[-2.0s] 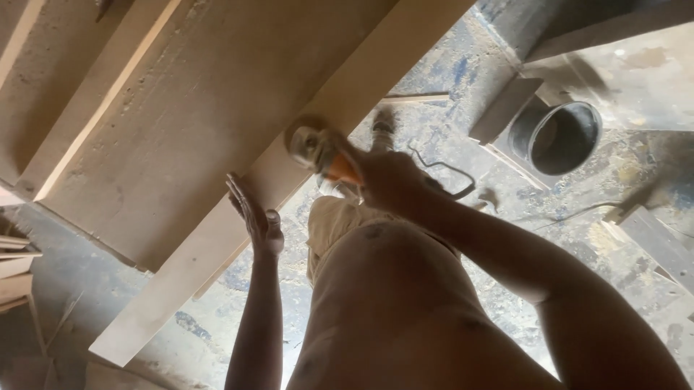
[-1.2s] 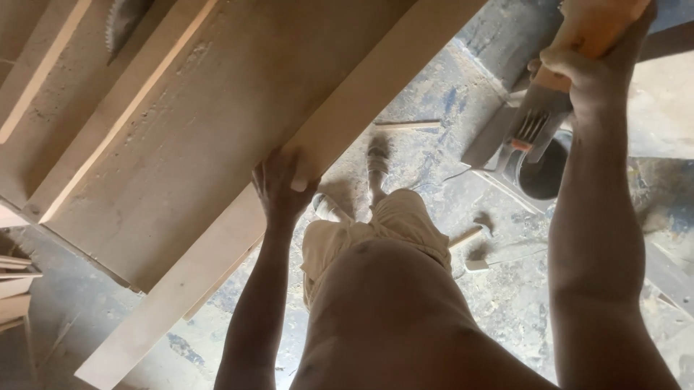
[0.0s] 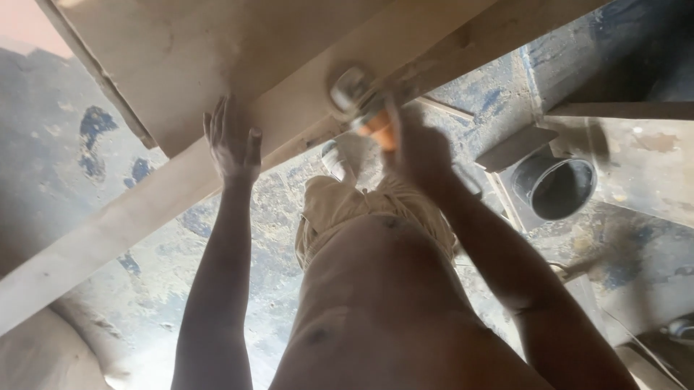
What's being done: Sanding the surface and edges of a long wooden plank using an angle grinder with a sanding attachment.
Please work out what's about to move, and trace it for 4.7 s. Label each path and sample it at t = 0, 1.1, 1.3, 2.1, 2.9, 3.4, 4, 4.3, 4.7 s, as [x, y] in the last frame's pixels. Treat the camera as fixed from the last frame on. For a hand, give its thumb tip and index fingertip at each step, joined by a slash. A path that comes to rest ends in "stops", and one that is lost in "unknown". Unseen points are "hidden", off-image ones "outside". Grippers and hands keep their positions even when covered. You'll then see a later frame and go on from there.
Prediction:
orange and grey angle grinder with sanding disc: [380, 126] [471, 16] [441, 36] outside [527, 24] [482, 28] outside outside [529, 17]
long pale wooden plank: [280, 117] [265, 122] [267, 121] [314, 91] [359, 56] [362, 57] [389, 35] [397, 32] [403, 29]
left hand: [259, 135]/[232, 94] [231, 172]/[181, 159] [245, 173]/[203, 144] [276, 163]/[245, 135] [336, 118]/[304, 78] [359, 112]/[318, 65] [367, 101]/[318, 56] [372, 101]/[322, 58] [399, 63]/[364, 28]
right hand: [391, 150]/[388, 96] [462, 55]/outside [431, 78]/[468, 9] [524, 22]/outside [533, 58]/outside [480, 67]/outside outside outside [527, 47]/outside

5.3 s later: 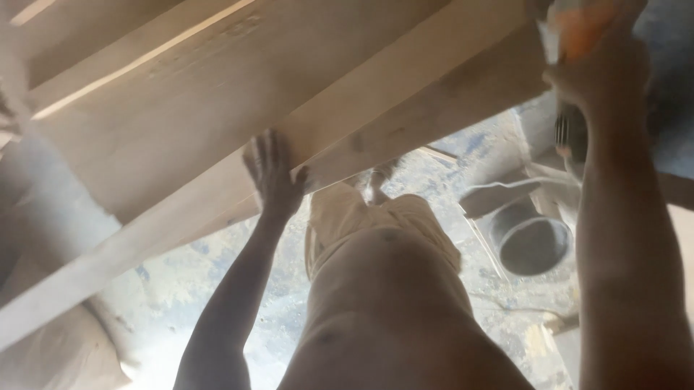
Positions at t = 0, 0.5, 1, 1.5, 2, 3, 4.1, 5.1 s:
orange and grey angle grinder with sanding disc: [577, 38] [378, 154] [396, 178] [412, 202] [338, 191] [557, 69] [685, 57] [545, 54]
long pale wooden plank: [304, 132] [253, 175] [265, 158] [261, 163] [262, 171] [320, 141] [306, 148] [311, 148]
left hand: [309, 165]/[278, 132] [256, 207]/[228, 186] [294, 177]/[261, 146] [267, 189]/[253, 161] [237, 181]/[231, 163] [283, 139]/[266, 117] [267, 150]/[257, 124] [270, 158]/[266, 128]
right hand: [549, 74]/[619, 22] [388, 168]/[364, 124] [545, 175]/[543, 148] [394, 220]/[441, 167] [346, 214]/[341, 154] [565, 89]/[594, 52] [653, 89]/outside [534, 92]/[564, 64]

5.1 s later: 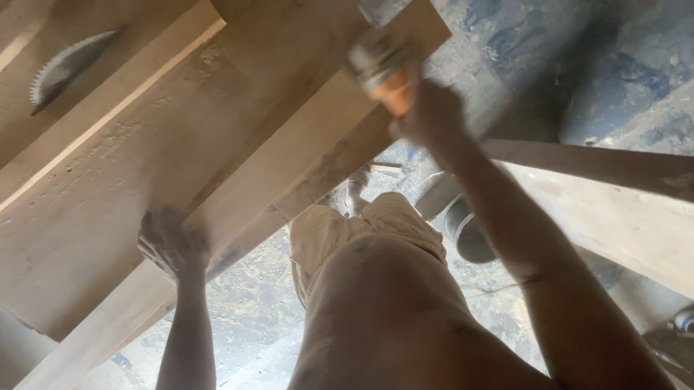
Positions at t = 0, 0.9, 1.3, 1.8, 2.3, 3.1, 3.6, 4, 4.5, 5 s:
orange and grey angle grinder with sanding disc: [395, 92] [288, 182] [405, 75] [247, 221] [354, 124] [264, 214] [215, 257] [270, 191] [192, 290] [250, 235]
long pale wooden plank: [228, 214] [211, 225] [194, 241] [184, 249] [181, 253] [150, 280] [148, 284] [153, 278] [139, 293] [139, 292]
left hand: [189, 236]/[174, 211] [182, 235]/[161, 211] [182, 236]/[157, 213] [160, 255]/[141, 216] [120, 278]/[113, 258] [109, 300]/[92, 269] [114, 301]/[99, 268] [121, 296]/[103, 265] [96, 318]/[79, 284] [108, 316]/[89, 277]
right hand: [397, 125]/[413, 96] [312, 203]/[281, 144] [399, 113]/[419, 33] [268, 242]/[238, 186] [364, 151]/[367, 85] [283, 230]/[254, 181] [236, 269]/[199, 225] [285, 214]/[266, 160] [213, 306]/[173, 257] [263, 253]/[251, 212]

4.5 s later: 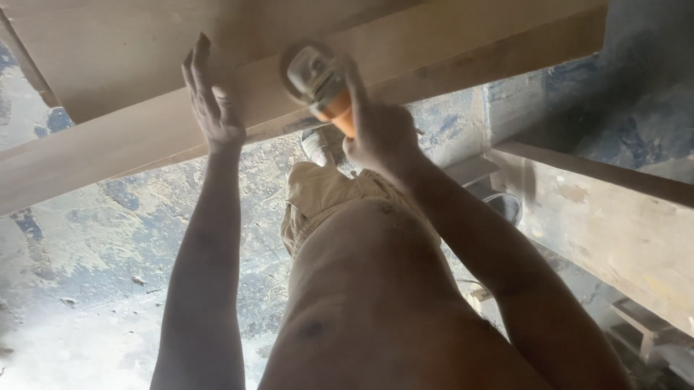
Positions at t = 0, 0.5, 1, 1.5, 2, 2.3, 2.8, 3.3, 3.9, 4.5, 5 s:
orange and grey angle grinder with sanding disc: [340, 112] [426, 80] [461, 91] [422, 98] [603, 50] [657, 39] [585, 48] [590, 21] [642, 2] [634, 12] [575, 39]
long pale wooden plank: [271, 89] [275, 87] [293, 78] [308, 73] [345, 69] [354, 61] [348, 63] [320, 74] [339, 68] stops
left hand: [215, 91]/[202, 39] [236, 94]/[218, 37] [243, 83]/[225, 38] [270, 92]/[242, 41] [298, 77]/[258, 35] [302, 71]/[262, 32] [298, 73]/[256, 33] [268, 75]/[242, 41] [296, 73]/[251, 38] [295, 74]/[254, 39] [299, 76]/[259, 40]
right hand: [348, 144]/[349, 58] [423, 109]/[456, 48] [464, 117]/[487, 74] [426, 127]/[441, 81] [586, 83]/[654, 5] [636, 63]/[677, 40] [579, 79]/[607, 35] [575, 58]/[613, 17] [617, 34]/[651, 17] [620, 46]/[654, 15] [564, 74]/outside

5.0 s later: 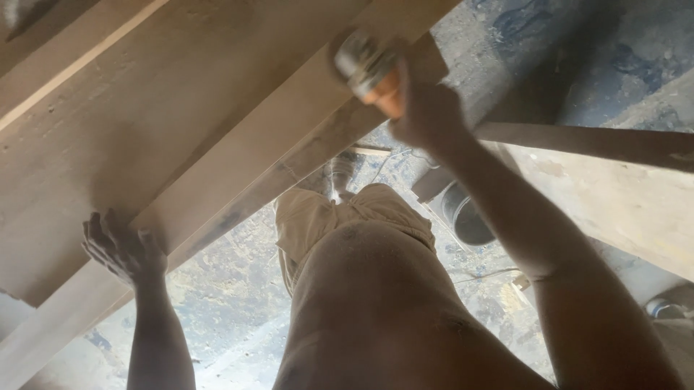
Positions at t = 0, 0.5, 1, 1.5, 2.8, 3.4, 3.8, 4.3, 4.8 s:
orange and grey angle grinder with sanding disc: [386, 91] [506, 22] [411, 55] [369, 83] [444, 51] [257, 202] [315, 152] [133, 292] [312, 317]
long pale wooden plank: [197, 195] [203, 188] [199, 199] [200, 192] [193, 193] [167, 215] [138, 238] [88, 284] [155, 227]
left hand: [141, 233]/[109, 210] [139, 233]/[109, 210] [139, 234]/[106, 212] [135, 234]/[106, 211] [130, 233]/[101, 209] [124, 240]/[93, 210] [126, 251]/[98, 209] [19, 334]/outside [13, 350]/[6, 348]
right hand: [395, 122]/[400, 44] [493, 52]/[516, 25] [415, 96]/[437, 7] [381, 122]/[383, 24] [442, 85]/[456, 69] [283, 218]/[247, 167] [325, 175]/[324, 110] [163, 303]/[108, 263] [301, 322]/[324, 296]

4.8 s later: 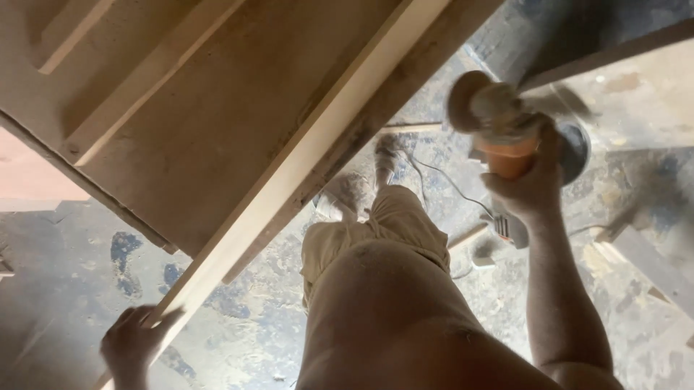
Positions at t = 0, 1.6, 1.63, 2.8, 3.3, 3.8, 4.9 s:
orange and grey angle grinder with sanding disc: [507, 154] [381, 366] [372, 362] outside outside outside outside
long pale wooden plank: [295, 165] [225, 294] [225, 294] [196, 273] [181, 279] [177, 277] [174, 291]
left hand: [179, 304]/[164, 314] outside outside [108, 382]/[106, 379] outside outside [89, 389]/[83, 386]
right hand: [491, 172]/[524, 118] [379, 379]/[341, 350] [368, 372]/[343, 344] outside outside outside outside

